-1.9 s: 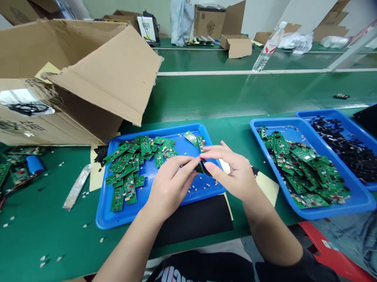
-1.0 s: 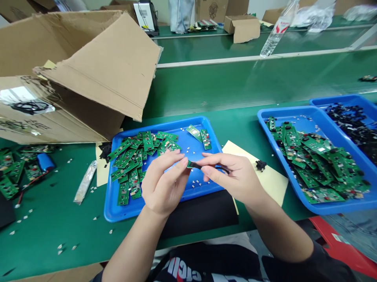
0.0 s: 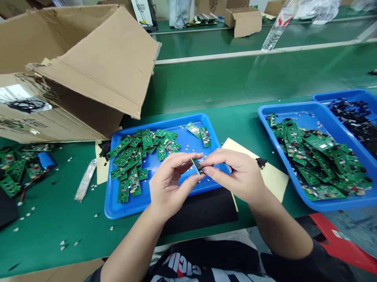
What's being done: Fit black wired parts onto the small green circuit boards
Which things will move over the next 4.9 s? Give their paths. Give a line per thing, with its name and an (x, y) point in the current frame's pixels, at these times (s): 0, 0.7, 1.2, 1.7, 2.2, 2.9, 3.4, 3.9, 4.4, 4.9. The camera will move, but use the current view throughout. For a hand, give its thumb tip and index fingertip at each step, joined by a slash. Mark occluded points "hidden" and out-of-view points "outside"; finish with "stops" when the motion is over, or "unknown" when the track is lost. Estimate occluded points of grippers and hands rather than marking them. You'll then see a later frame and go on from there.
small green circuit board: (197, 166) (194, 162) (196, 171) (198, 167) (196, 169) (191, 170) (190, 170) (194, 172) (193, 168) (199, 174)
thin black strip: (206, 166) (203, 159) (201, 170) (217, 176) (211, 171) (205, 170) (213, 170) (211, 171) (202, 167) (202, 162)
left hand: (202, 177)/(199, 156) (192, 163)/(204, 165) (196, 175)/(204, 180) (190, 170)/(200, 164) (187, 170)/(195, 170) (187, 169)/(188, 172) (187, 171)/(190, 177) (188, 173)/(193, 178) (193, 172)/(192, 160) (193, 170)/(198, 151)
right hand: (206, 168)/(200, 170) (208, 160)/(199, 163) (206, 175)/(195, 172) unknown

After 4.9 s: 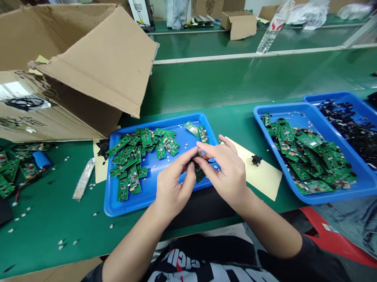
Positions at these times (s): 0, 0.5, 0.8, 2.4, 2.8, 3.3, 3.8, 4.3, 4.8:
small green circuit board: (199, 170) (193, 170) (194, 161) (313, 135) hidden hidden hidden hidden hidden
small green circuit board: hidden hidden hidden hidden hidden (165, 147) (166, 154) (161, 162) (164, 160)
thin black strip: (201, 158) (201, 160) (198, 159) hidden (278, 198) (220, 171) (187, 153) (183, 159) (180, 161)
left hand: (193, 167)/(198, 148) (193, 163)/(193, 154) (193, 164)/(195, 157) (316, 139)/(318, 115) (175, 150)/(161, 147) (172, 153)/(162, 143) (172, 161)/(160, 139) (162, 154)/(168, 147) (170, 166)/(161, 152)
right hand: (199, 158)/(191, 149) (199, 159)/(191, 159) (202, 160)/(197, 166) unknown

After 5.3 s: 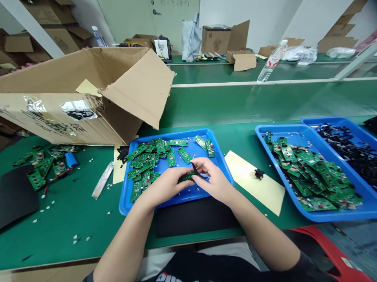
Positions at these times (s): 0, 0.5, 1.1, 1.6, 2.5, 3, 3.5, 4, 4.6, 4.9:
small green circuit board: (188, 177) (189, 175) (189, 175) (187, 170) (189, 175) (182, 171) (191, 176) (191, 176) (195, 172) (195, 170)
thin black strip: (197, 171) (212, 166) (203, 167) (206, 169) (203, 166) (210, 160) (201, 169) (197, 168) (200, 170) (203, 173)
left hand: (195, 182)/(195, 180) (196, 171)/(198, 170) (198, 167)/(197, 169) (199, 168)/(196, 171) (196, 168)/(200, 169) (189, 163)/(194, 164) (195, 168)/(202, 163) (194, 164)/(201, 166) (196, 169)/(196, 182) (200, 176)/(201, 189)
right hand: (194, 176)/(191, 163) (205, 164)/(201, 165) (203, 166)/(194, 164) (202, 169)/(198, 168) (209, 165)/(207, 168) (211, 163)/(209, 167) (199, 168)/(196, 171) (199, 167)/(196, 172) (203, 167)/(196, 169) (201, 171)/(193, 158)

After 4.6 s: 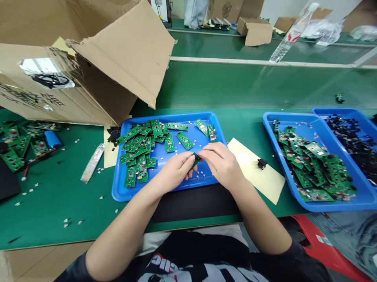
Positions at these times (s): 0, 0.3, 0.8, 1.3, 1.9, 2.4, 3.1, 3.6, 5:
small green circuit board: (195, 160) (196, 157) (197, 153) (199, 155) (204, 163) (206, 163) (198, 154) (200, 151) (205, 163)
thin black strip: (201, 157) (205, 161) (204, 156) (203, 157) (207, 164) (207, 165) (204, 160) (204, 157) (214, 153)
left hand: (196, 156)/(196, 171) (202, 164)/(201, 178) (196, 159)/(204, 145) (194, 157)/(200, 152) (198, 164)/(205, 161) (200, 164)/(209, 161) (201, 164)/(195, 146) (200, 161)/(196, 141) (200, 164)/(216, 153)
right hand: (205, 155)/(196, 156) (204, 160)/(196, 145) (206, 154)/(196, 151) (206, 162)/(202, 156) (209, 167)/(211, 166) (208, 166)/(210, 166) (210, 162)/(205, 167) (209, 161)/(205, 167) (216, 153)/(211, 156)

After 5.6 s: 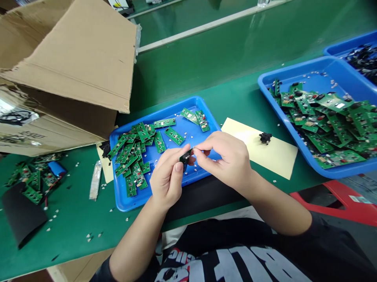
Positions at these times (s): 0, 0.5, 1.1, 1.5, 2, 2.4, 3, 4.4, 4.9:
thin black strip: (191, 153) (189, 151) (194, 160) (185, 158) (187, 164) (187, 163) (185, 157) hidden hidden
left hand: (178, 166)/(189, 148) (183, 160)/(199, 163) (187, 163)/(187, 153) (184, 162)/(179, 154) (184, 164)/(179, 160) (186, 164)/(181, 158) (185, 164)/(175, 145) (186, 159)/(188, 150) (178, 153)/(176, 142)
right hand: (196, 149)/(197, 159) (197, 149)/(187, 153) (196, 143)/(188, 149) (187, 162)/(187, 157) (190, 167)/(191, 165) (190, 165)/(189, 165) (186, 160)/(186, 157) (191, 154)/(189, 163) (200, 134)/(199, 118)

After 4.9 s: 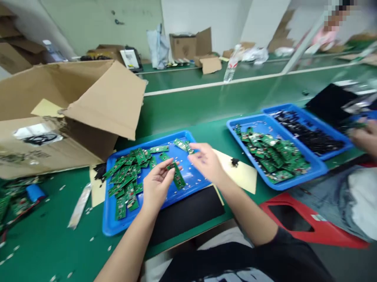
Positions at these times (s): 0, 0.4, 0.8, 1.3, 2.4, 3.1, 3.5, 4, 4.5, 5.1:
small green circuit board: (177, 175) (180, 180) (283, 139) hidden hidden hidden hidden hidden hidden hidden
clump of black scraps: (234, 162) (234, 162) (234, 162) (235, 161) (231, 176) (236, 178) (236, 178) (240, 186) stops
black sheet with yellow backing: (186, 214) (186, 214) (186, 214) (186, 214) (186, 214) (186, 214) (186, 214) (186, 214) (186, 214) (194, 224)
left hand: (176, 170)/(173, 163) (179, 169)/(176, 165) (182, 170)/(182, 164) (182, 172)/(184, 168) (226, 181)/(227, 179) (227, 178)/(226, 179) (227, 178)/(226, 175) (192, 226)/(192, 223) (164, 237)/(151, 222) (161, 241)/(157, 233)
right hand: (191, 157)/(190, 147) (182, 187)/(183, 164) (277, 140)/(278, 130) (236, 157)/(232, 158) (228, 172)/(225, 170) (231, 172)/(234, 177) (233, 175)/(233, 174) (243, 177)/(236, 172) (239, 170)/(239, 159) (195, 217)/(187, 215)

